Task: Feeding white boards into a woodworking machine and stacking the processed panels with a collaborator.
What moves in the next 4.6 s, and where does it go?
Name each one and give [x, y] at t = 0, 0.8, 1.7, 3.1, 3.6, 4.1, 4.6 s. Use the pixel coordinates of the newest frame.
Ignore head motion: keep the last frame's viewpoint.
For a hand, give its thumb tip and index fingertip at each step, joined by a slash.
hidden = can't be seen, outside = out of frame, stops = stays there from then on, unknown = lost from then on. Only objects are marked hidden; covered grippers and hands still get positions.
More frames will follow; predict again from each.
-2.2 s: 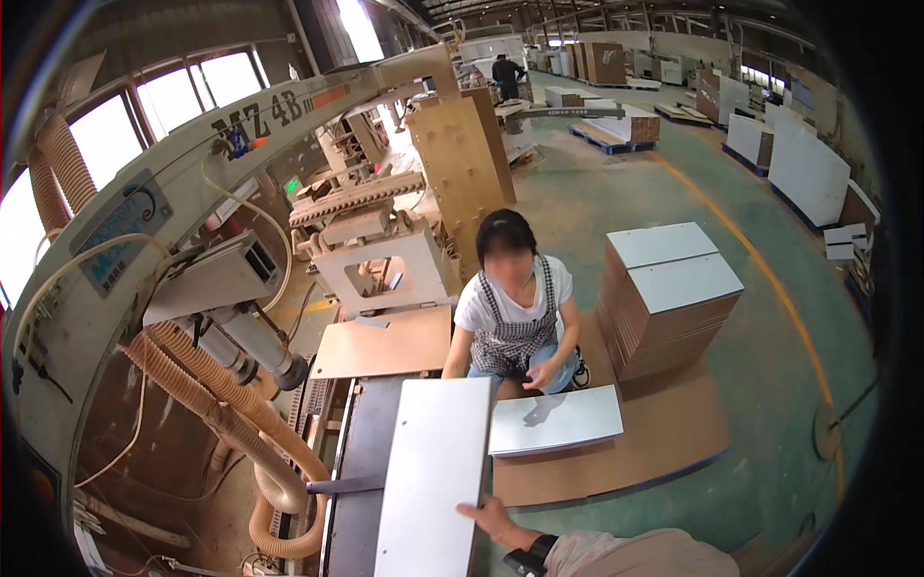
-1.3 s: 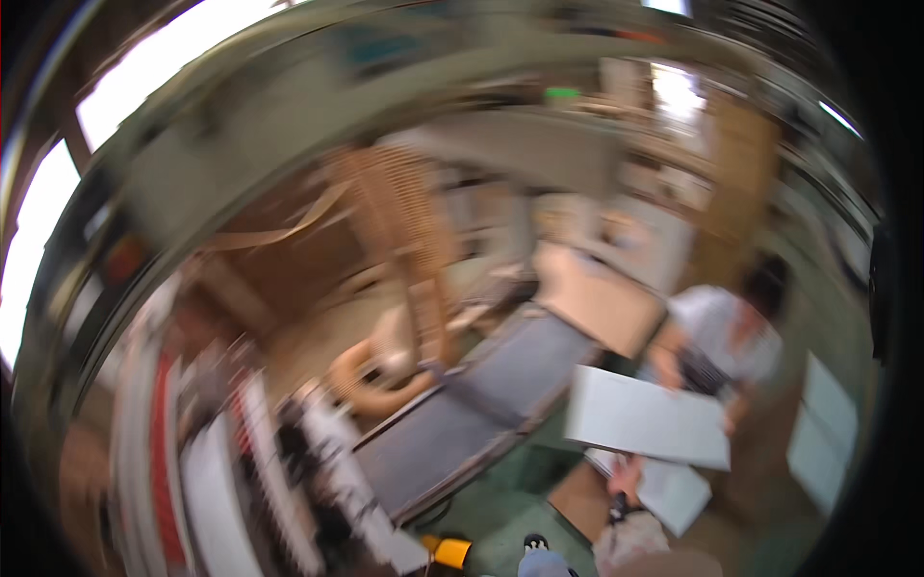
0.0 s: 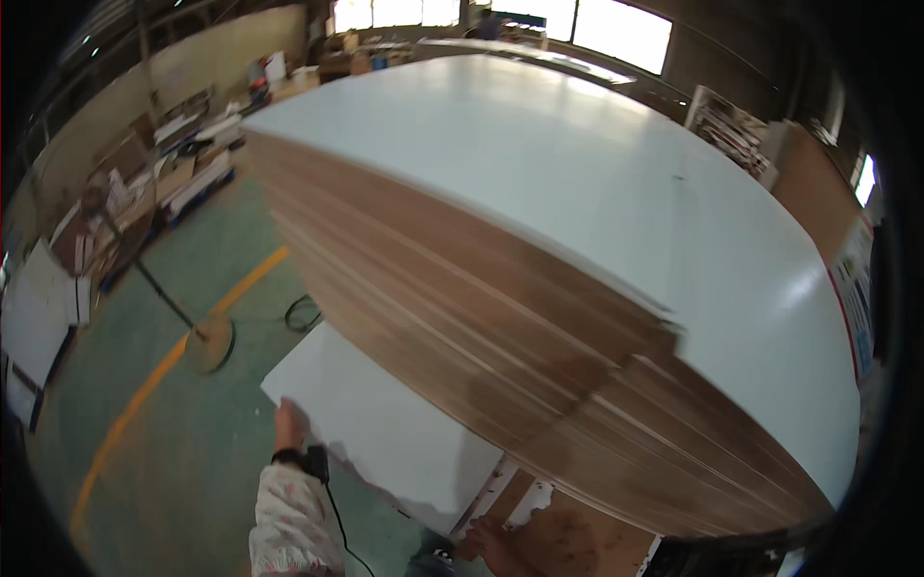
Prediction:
white board: [383, 426] [368, 436] [557, 576] hidden hidden hidden hidden
left hand: [288, 406]/[291, 400] [253, 386]/[250, 391] [326, 572]/[333, 538] outside outside/[755, 575] outside unknown
right hand: [481, 535]/[474, 526] [458, 523]/[449, 518] outside unknown

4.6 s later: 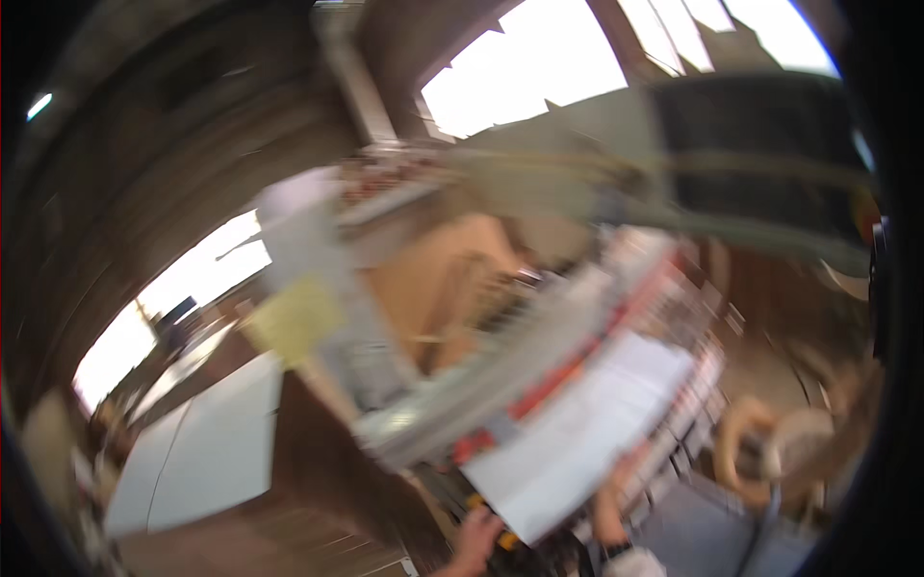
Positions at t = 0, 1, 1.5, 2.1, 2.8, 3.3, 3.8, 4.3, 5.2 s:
white board: [577, 436] [564, 452] [618, 465] [623, 473] [628, 483] [604, 442] [628, 435] [623, 417] [640, 431]
left hand: [501, 518]/[502, 511] [496, 536]/[502, 523] outside outside outside [599, 469]/[579, 461] [594, 465]/[578, 454] [573, 414]/[564, 408] [590, 444]/[578, 434]
right hand: [612, 456]/[635, 444] [600, 462]/[631, 454] [604, 480]/[625, 476] outside outside outside [603, 558]/[597, 553] [613, 464]/[597, 462] [606, 432]/[608, 430]

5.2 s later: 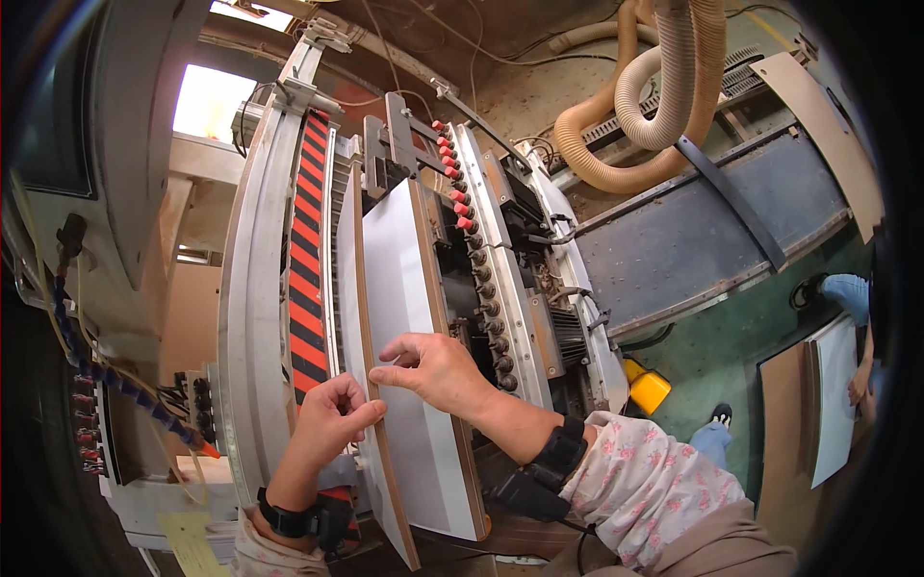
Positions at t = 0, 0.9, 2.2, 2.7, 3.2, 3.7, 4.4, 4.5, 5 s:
white board: [364, 372] [360, 374] [354, 382] [347, 380] [348, 365] [370, 349] hidden hidden hidden
white drilled board: [416, 325] [416, 325] [416, 325] [416, 325] [412, 361] [492, 356] [841, 351] [849, 347] [857, 369]
left hand: [381, 405]/[357, 413] [385, 405]/[359, 409] [367, 404]/[341, 399] [365, 403]/[342, 397] [379, 395]/[351, 394] [421, 387]/[396, 380] [565, 370]/[529, 372] [618, 391]/[592, 383] [764, 399]/[752, 394]
right hand: [379, 375]/[392, 358] [376, 364]/[397, 375] [364, 367]/[374, 375] [373, 360]/[374, 366] [423, 316]/[440, 308] [539, 364]/[536, 346] [845, 407]/[842, 386] [850, 408]/[848, 389] [852, 423]/[852, 408]

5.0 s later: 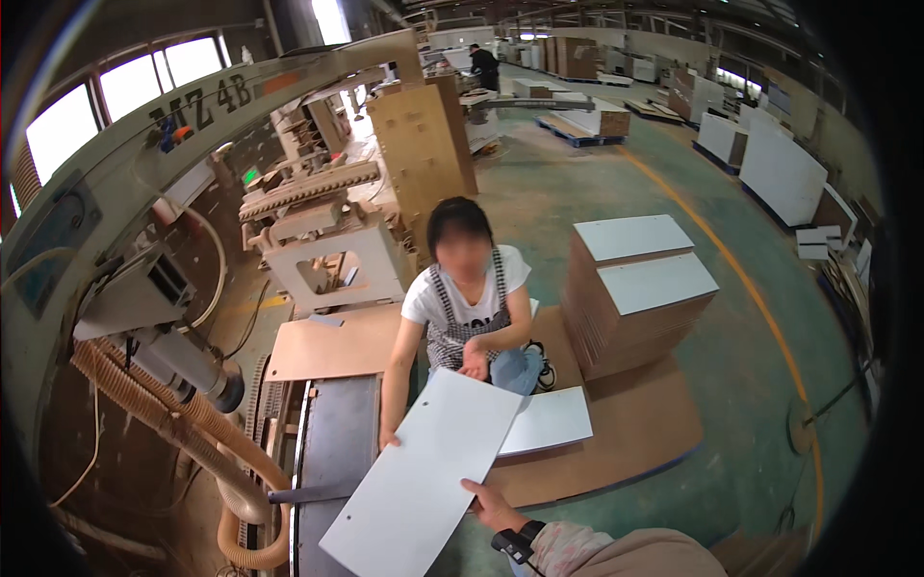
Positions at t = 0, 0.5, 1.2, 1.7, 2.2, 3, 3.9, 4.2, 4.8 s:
white drilled board: [423, 476] [411, 428] hidden hidden hidden hidden hidden hidden hidden
right hand: [464, 483]/[459, 476] [472, 428]/[461, 434] unknown

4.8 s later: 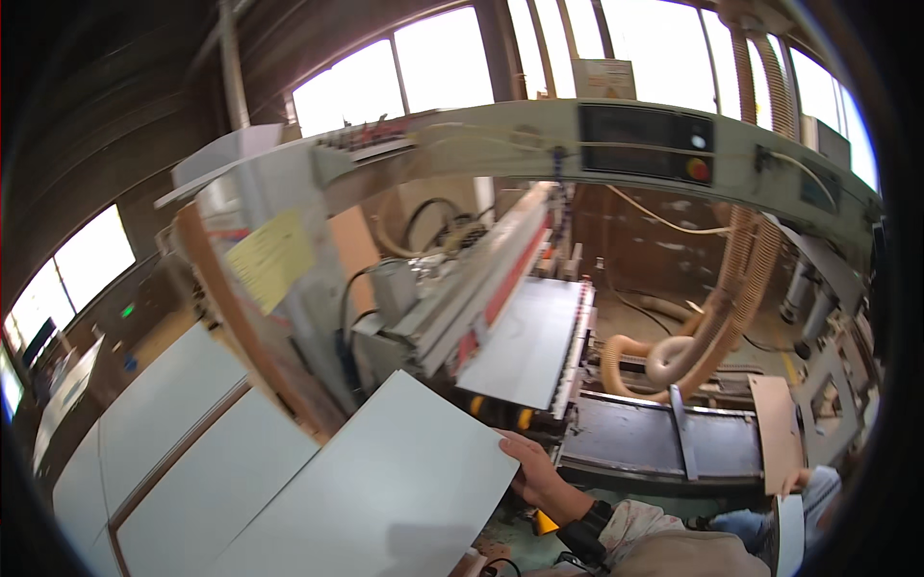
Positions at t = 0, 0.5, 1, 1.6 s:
white board: [383, 505] [508, 419] [517, 347] [513, 343]
left hand: outside [405, 508]/[402, 511] [474, 408]/[480, 412] [478, 396]/[480, 404]
right hand: [503, 442]/[488, 434] [585, 382]/[576, 386] [548, 343]/[571, 342] [560, 328]/[566, 331]

